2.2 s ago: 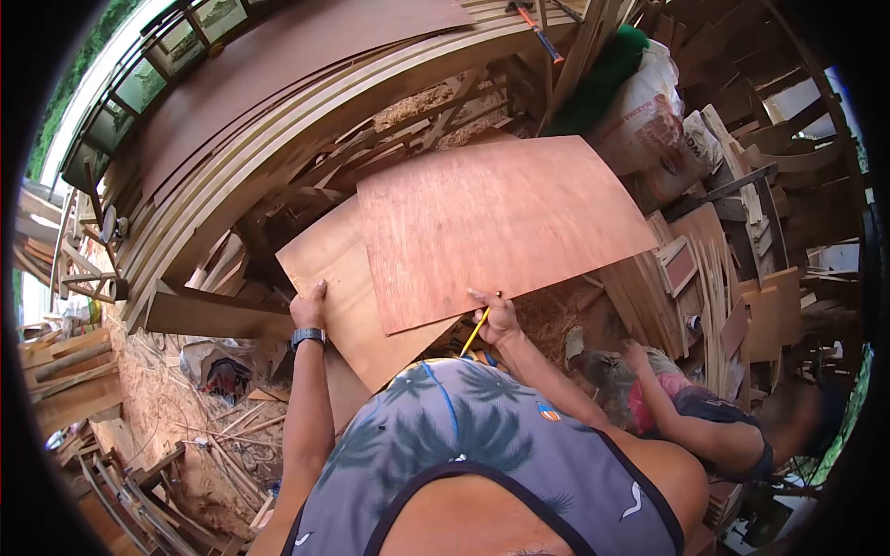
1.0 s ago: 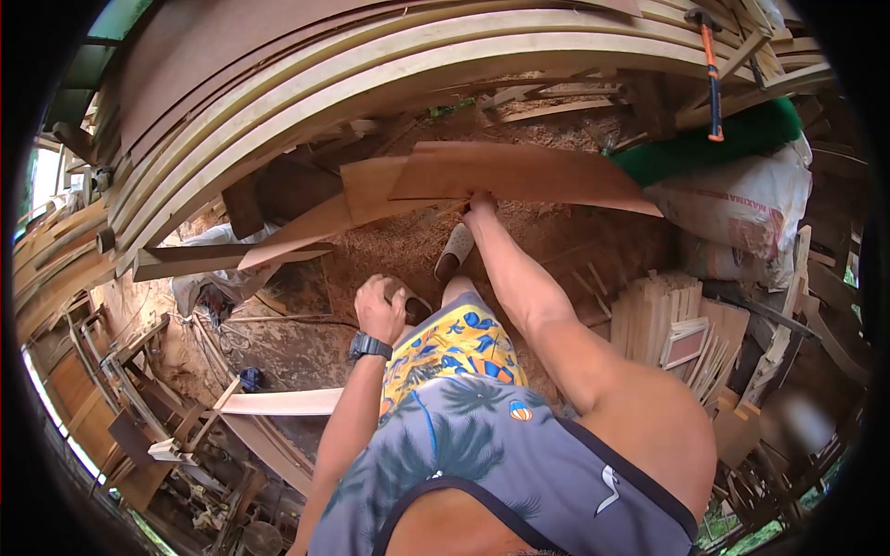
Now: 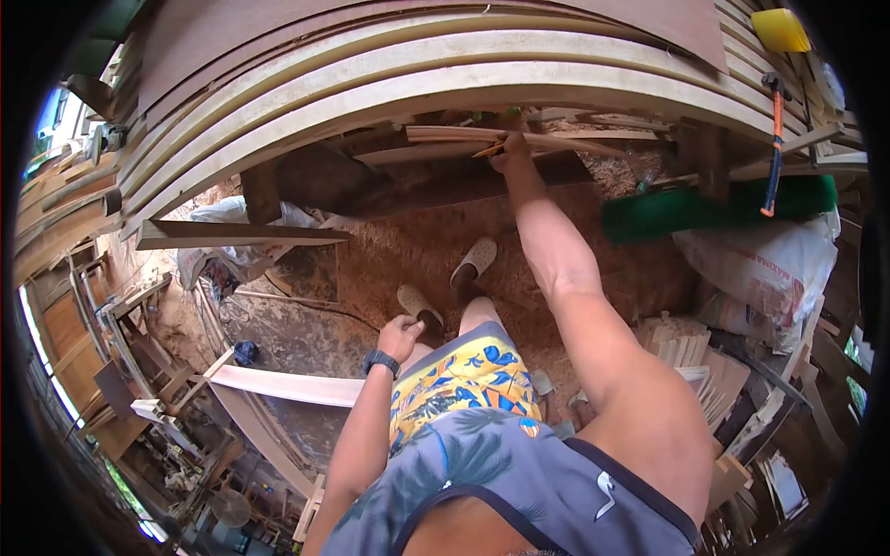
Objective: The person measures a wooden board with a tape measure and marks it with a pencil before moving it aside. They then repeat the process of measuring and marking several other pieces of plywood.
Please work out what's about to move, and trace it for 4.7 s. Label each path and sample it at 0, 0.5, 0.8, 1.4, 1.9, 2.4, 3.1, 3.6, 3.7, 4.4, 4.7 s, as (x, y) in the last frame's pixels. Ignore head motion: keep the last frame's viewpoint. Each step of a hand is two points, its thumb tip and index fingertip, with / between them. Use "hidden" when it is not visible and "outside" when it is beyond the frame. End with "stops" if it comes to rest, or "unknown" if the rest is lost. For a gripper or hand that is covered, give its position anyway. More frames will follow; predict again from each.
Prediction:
reddish plywood sheet: (512, 138) (547, 182) (552, 232) (575, 286) (601, 296) (665, 323) (641, 99) (425, 36) (406, 41) (396, 44) (393, 45)
light tan plywood offcut: (431, 160) (502, 217) (502, 217) (502, 217) (502, 217) (502, 217) hidden hidden hidden hidden hidden
yellow pencil: (488, 150) (526, 246) (541, 326) (555, 381) (555, 406) (577, 453) (590, 397) (520, 264) (490, 257) (580, 230) (657, 184)
left hand: (420, 325)/(413, 322) (430, 317)/(423, 314) (419, 310)/(413, 307) (424, 287)/(418, 282) (512, 279)/(520, 285) (591, 302)/(600, 294) (320, 215)/(404, 179) (227, 229)/(269, 188) (218, 231)/(258, 192) unknown
right hand: (503, 135)/(498, 135) (538, 212)/(538, 211) (555, 287)/(556, 289) (579, 349)/(582, 350) (588, 379)/(587, 379) (610, 428)/(608, 425) (583, 370)/(577, 365) (468, 220)/(466, 213) (436, 216)/(438, 206) (491, 199)/(490, 204) (581, 136)/(576, 158)

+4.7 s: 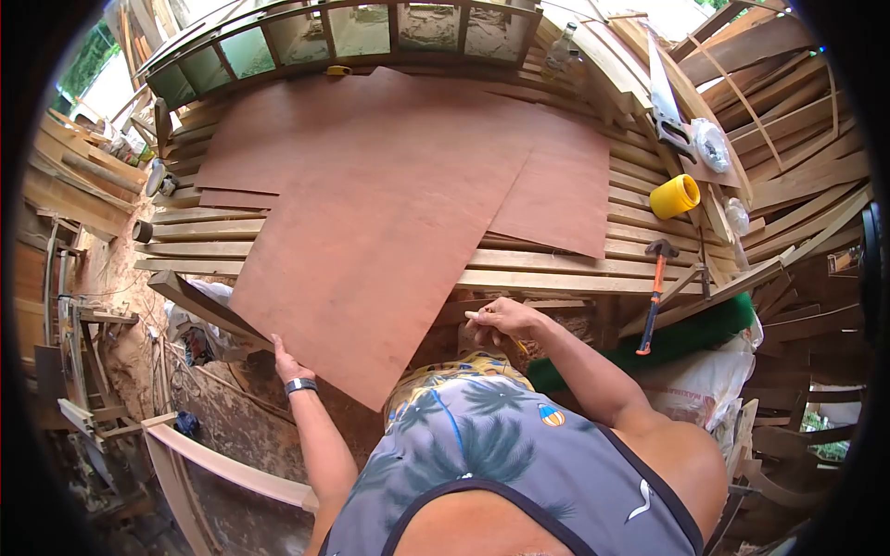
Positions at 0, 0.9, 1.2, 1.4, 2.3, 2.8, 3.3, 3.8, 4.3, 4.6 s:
yellow pencil: (519, 343) (518, 157) (514, 153) (512, 150) (525, 158) (542, 220) (558, 299) (550, 286) (555, 168) (544, 161)
yellow tape measure: (338, 71) (338, 71) (338, 71) (338, 71) (392, 245) (458, 268) (505, 295) (478, 352) (399, 440) (360, 420)
left hand: (271, 334)/(288, 327) (307, 198)/(285, 193) (340, 96)/(321, 88) (349, 67)/(327, 63) (372, 232)/(396, 224) (452, 277)/(453, 257) (521, 288)/(511, 276) (489, 348)/(473, 344) (397, 425)/(386, 428) (369, 412)/(363, 416)
right hand: (472, 317)/(471, 328) (459, 155)/(473, 130) (459, 154)/(470, 128) (460, 153)/(469, 128) (469, 157)/(478, 133) (480, 271)/(469, 248) (525, 295)/(513, 292) (516, 265)/(519, 260) (534, 127)/(534, 130) (526, 122)/(520, 121)

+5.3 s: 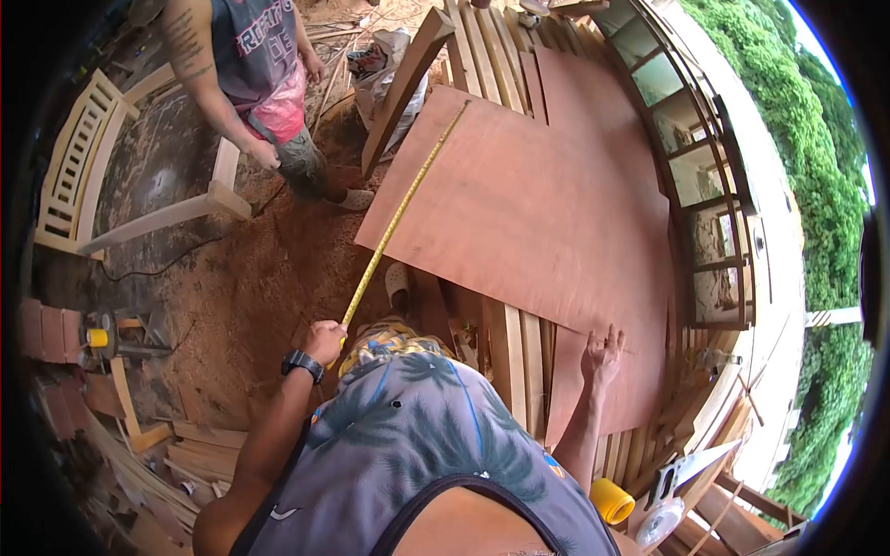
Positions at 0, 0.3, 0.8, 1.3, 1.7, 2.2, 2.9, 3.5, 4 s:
yellow tape measure: (335, 338) (338, 328) (333, 313) (332, 315) (331, 315) (332, 314) (333, 316) (343, 313) (366, 309)
left hand: (344, 326)/(343, 338) (347, 305)/(345, 318) (340, 302)/(336, 317) (340, 305)/(335, 319) (340, 304)/(336, 318) (341, 304)/(337, 317) (343, 306)/(339, 317) (357, 304)/(350, 314) (385, 309)/(375, 309)

